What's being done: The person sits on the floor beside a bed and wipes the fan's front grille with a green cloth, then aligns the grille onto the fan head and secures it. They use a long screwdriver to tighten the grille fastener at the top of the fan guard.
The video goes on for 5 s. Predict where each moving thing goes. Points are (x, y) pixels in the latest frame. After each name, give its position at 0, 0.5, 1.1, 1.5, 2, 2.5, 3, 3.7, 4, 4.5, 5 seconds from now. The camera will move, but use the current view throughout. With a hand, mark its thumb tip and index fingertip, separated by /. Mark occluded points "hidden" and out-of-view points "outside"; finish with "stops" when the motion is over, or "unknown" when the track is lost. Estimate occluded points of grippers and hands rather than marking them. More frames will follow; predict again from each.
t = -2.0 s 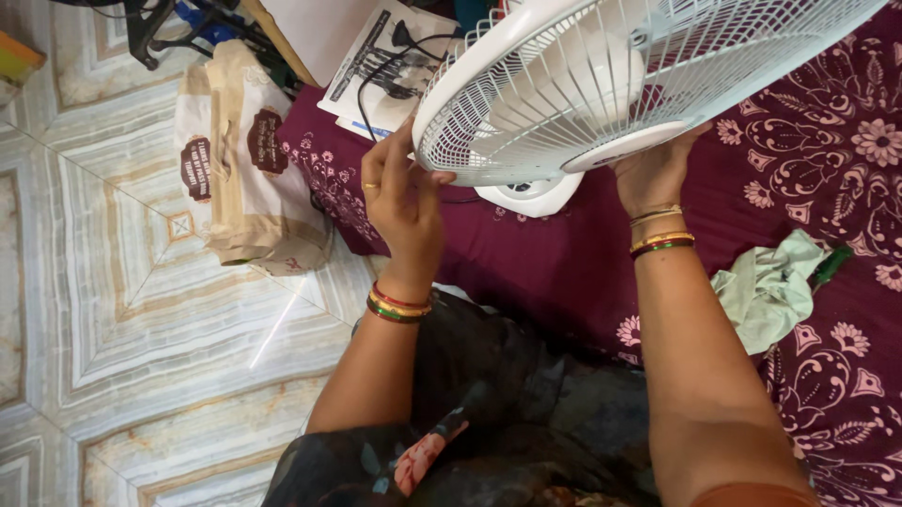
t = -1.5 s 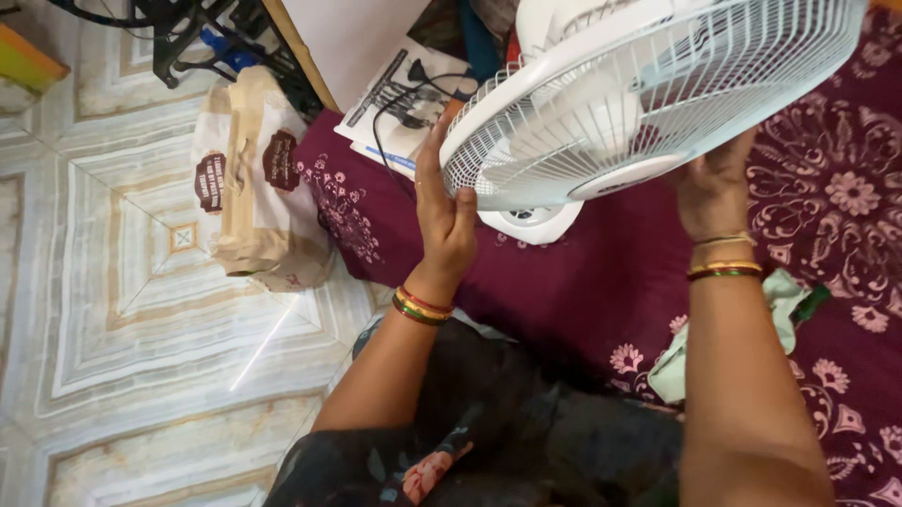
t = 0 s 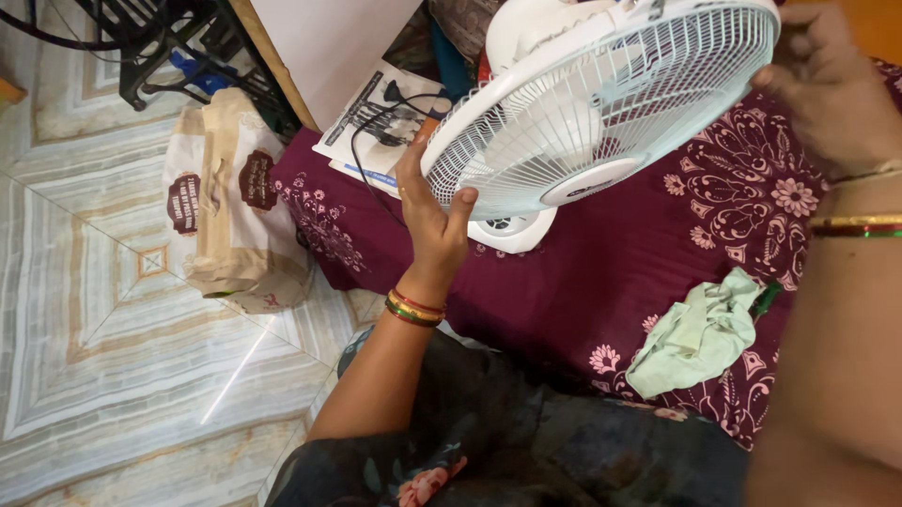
white table fan: (581, 115) (585, 117) (581, 116) (583, 122) (578, 137) (586, 142) (601, 157) (592, 165) (588, 166) (585, 169) (591, 165)
left hand: (472, 185)/(421, 138) (474, 185)/(421, 139) (474, 182)/(422, 134) (465, 196)/(420, 142) (434, 210)/(417, 164) (422, 200)/(417, 154) (414, 166)/(434, 132) (426, 158)/(441, 131) (419, 162)/(437, 130) (421, 167)/(430, 132) (428, 172)/(432, 138)
right hand: (751, 67)/(760, 20) (741, 67)/(739, 2) (740, 45)/outside (741, 84)/(752, 29) (738, 133)/(687, 89) (742, 170)/(711, 122) (756, 250)/(743, 196) (712, 266)/(747, 241) (702, 262)/(744, 235) (700, 265)/(741, 241) (704, 265)/(725, 240)

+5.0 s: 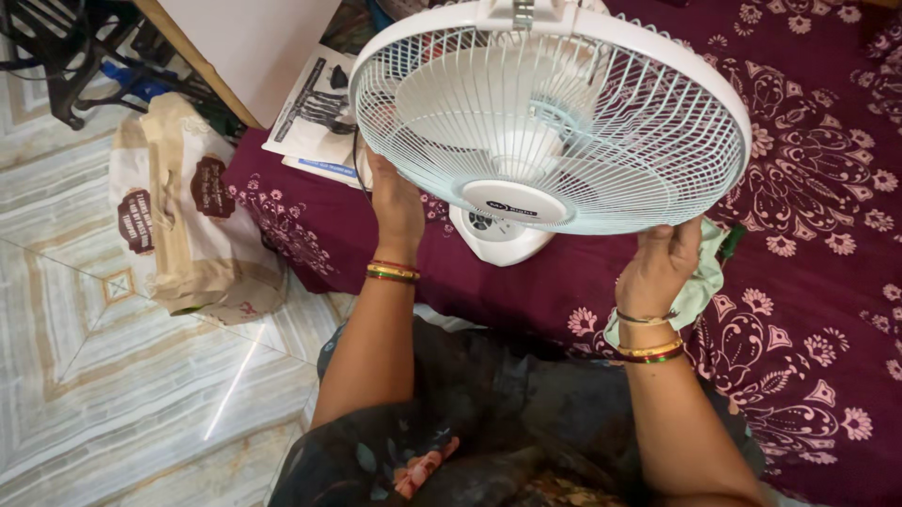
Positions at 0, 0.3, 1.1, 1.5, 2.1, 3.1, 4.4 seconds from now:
long green-handled screwdriver: (727, 246) (727, 246) (727, 246) (727, 246) (727, 246) (727, 246) (744, 189)
left hand: (380, 158)/(380, 122) (380, 153)/(385, 120) (364, 152)/(340, 118) (347, 134)/(324, 95) (392, 121)/(331, 46) (401, 11)/(403, 0) (457, 19)/(448, 3)
right hand: (664, 217)/(681, 190) (668, 213)/(678, 190) (661, 222)/(690, 192) (650, 218)/(680, 187) (644, 220)/(678, 190) (639, 212)/(674, 175) (736, 190)/(741, 184)

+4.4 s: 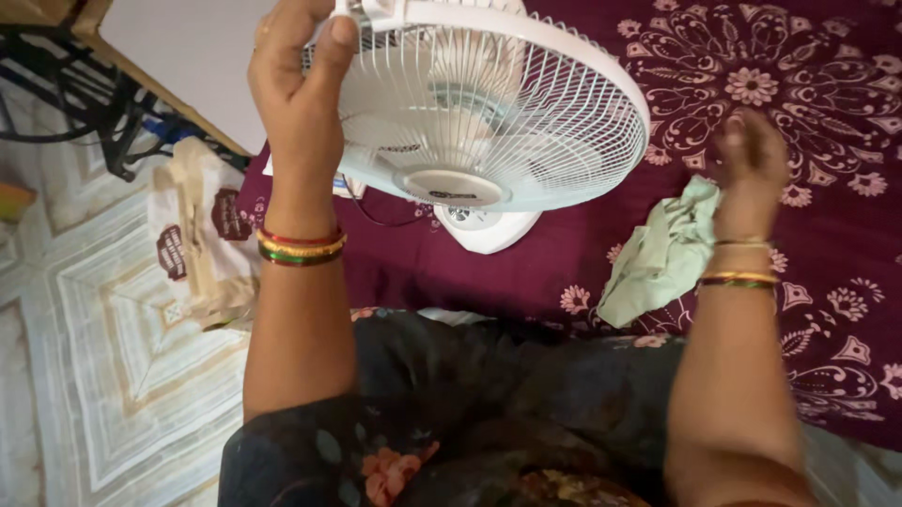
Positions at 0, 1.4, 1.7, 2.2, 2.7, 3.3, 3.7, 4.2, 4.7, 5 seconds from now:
white table fan: (476, 120) (462, 143) stops
long green-handled screwdriver: (736, 141) hidden outside outside outside outside outside outside outside outside
left hand: (347, 28)/(344, 14) (450, 126)/outside (452, 102)/outside (458, 104)/outside (461, 110)/outside (451, 111)/outside (451, 114)/outside (452, 112)/outside stops

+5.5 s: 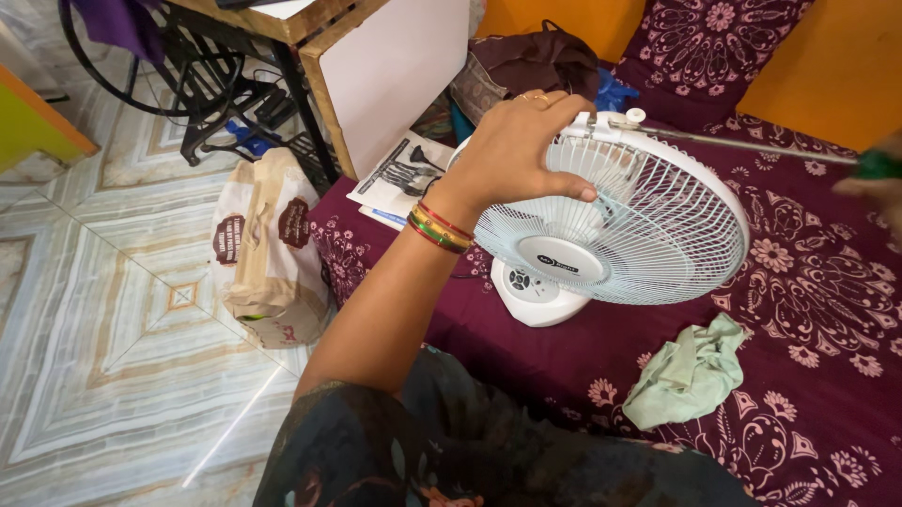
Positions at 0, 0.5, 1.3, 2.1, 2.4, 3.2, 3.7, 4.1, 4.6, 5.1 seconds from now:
long green-handled screwdriver: (784, 151) (784, 145) (786, 145) (797, 141) (791, 141) (763, 153) (765, 144) (765, 156) (779, 159) (779, 160)
right hand: (835, 182)/(828, 166) (829, 186)/(826, 170) (822, 189)/(820, 175) (820, 188)/(820, 177) (817, 189)/(819, 178) (819, 183)/(830, 167) (833, 166)/(846, 149) (822, 179)/(836, 163) (833, 179)/(877, 155) (836, 170)/(869, 164)

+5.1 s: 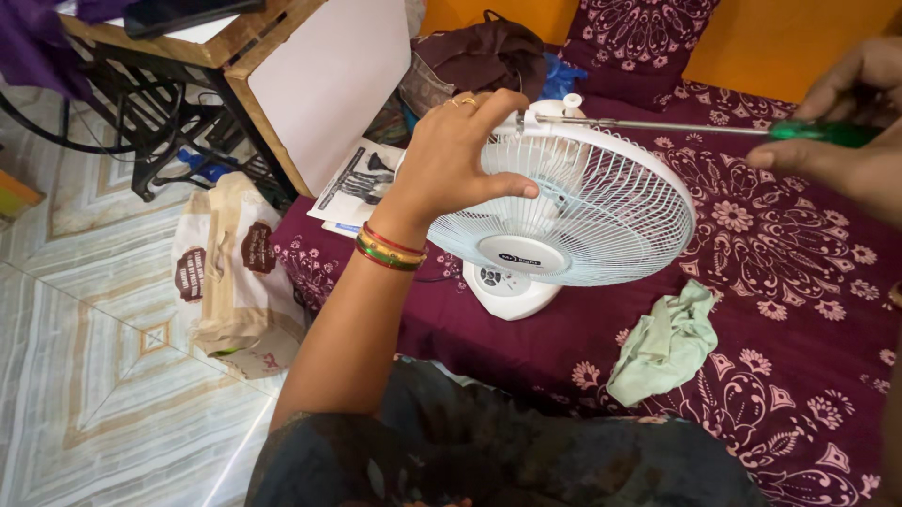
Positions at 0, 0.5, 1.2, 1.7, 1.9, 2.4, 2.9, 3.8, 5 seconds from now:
long green-handled screwdriver: (716, 130) (721, 128) (716, 135) (716, 134) (719, 127) (721, 125) (725, 120) (730, 124) (760, 117)
left hand: (544, 200)/(522, 108) (547, 199)/(525, 106) (548, 200)/(525, 107) (547, 199)/(525, 106) (547, 200)/(525, 107) (547, 198)/(526, 106) (548, 197)/(526, 106) (550, 190)/(502, 97) (563, 191)/(517, 101)
right hand: (768, 133)/(799, 123) (766, 134)/(796, 117) (780, 124)/(780, 143) (783, 113)/(780, 142) (773, 134)/(797, 134) (772, 137)/(800, 130) (785, 133)/(807, 124) (767, 150)/(798, 116) (794, 142)/(811, 144)

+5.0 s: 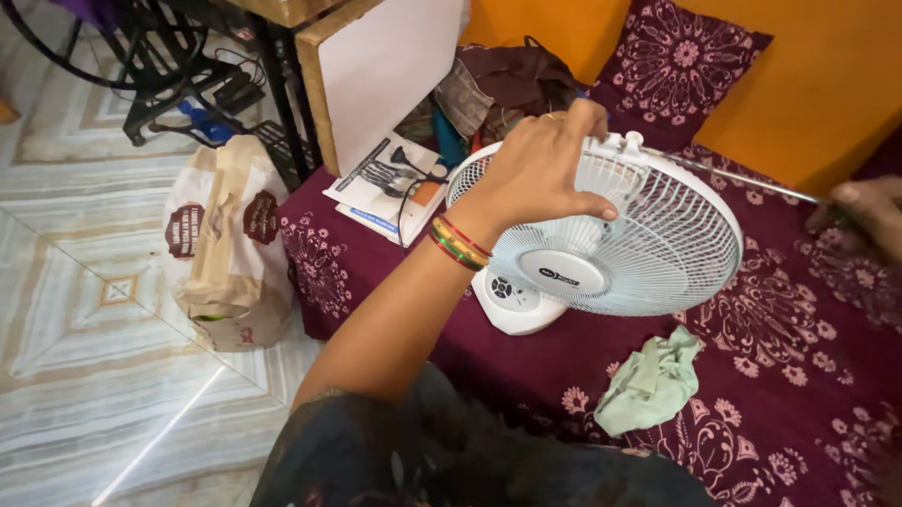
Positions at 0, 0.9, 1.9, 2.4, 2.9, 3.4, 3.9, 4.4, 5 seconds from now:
left hand: (616, 218)/(592, 127) (622, 219)/(605, 128) (620, 214)/(601, 137) (618, 214)/(597, 139) (617, 213)/(597, 138) (620, 215)/(603, 137) (621, 215)/(603, 138) (618, 211)/(594, 140) (607, 165)/(596, 141)
right hand: (806, 217)/(818, 222) (848, 196)/(854, 185) (831, 209)/(835, 202) (847, 199)/(846, 188) (829, 211)/(821, 213) (834, 201)/(837, 199) (829, 206)/(836, 194) (851, 194)/(843, 195) (827, 212)/(842, 205)

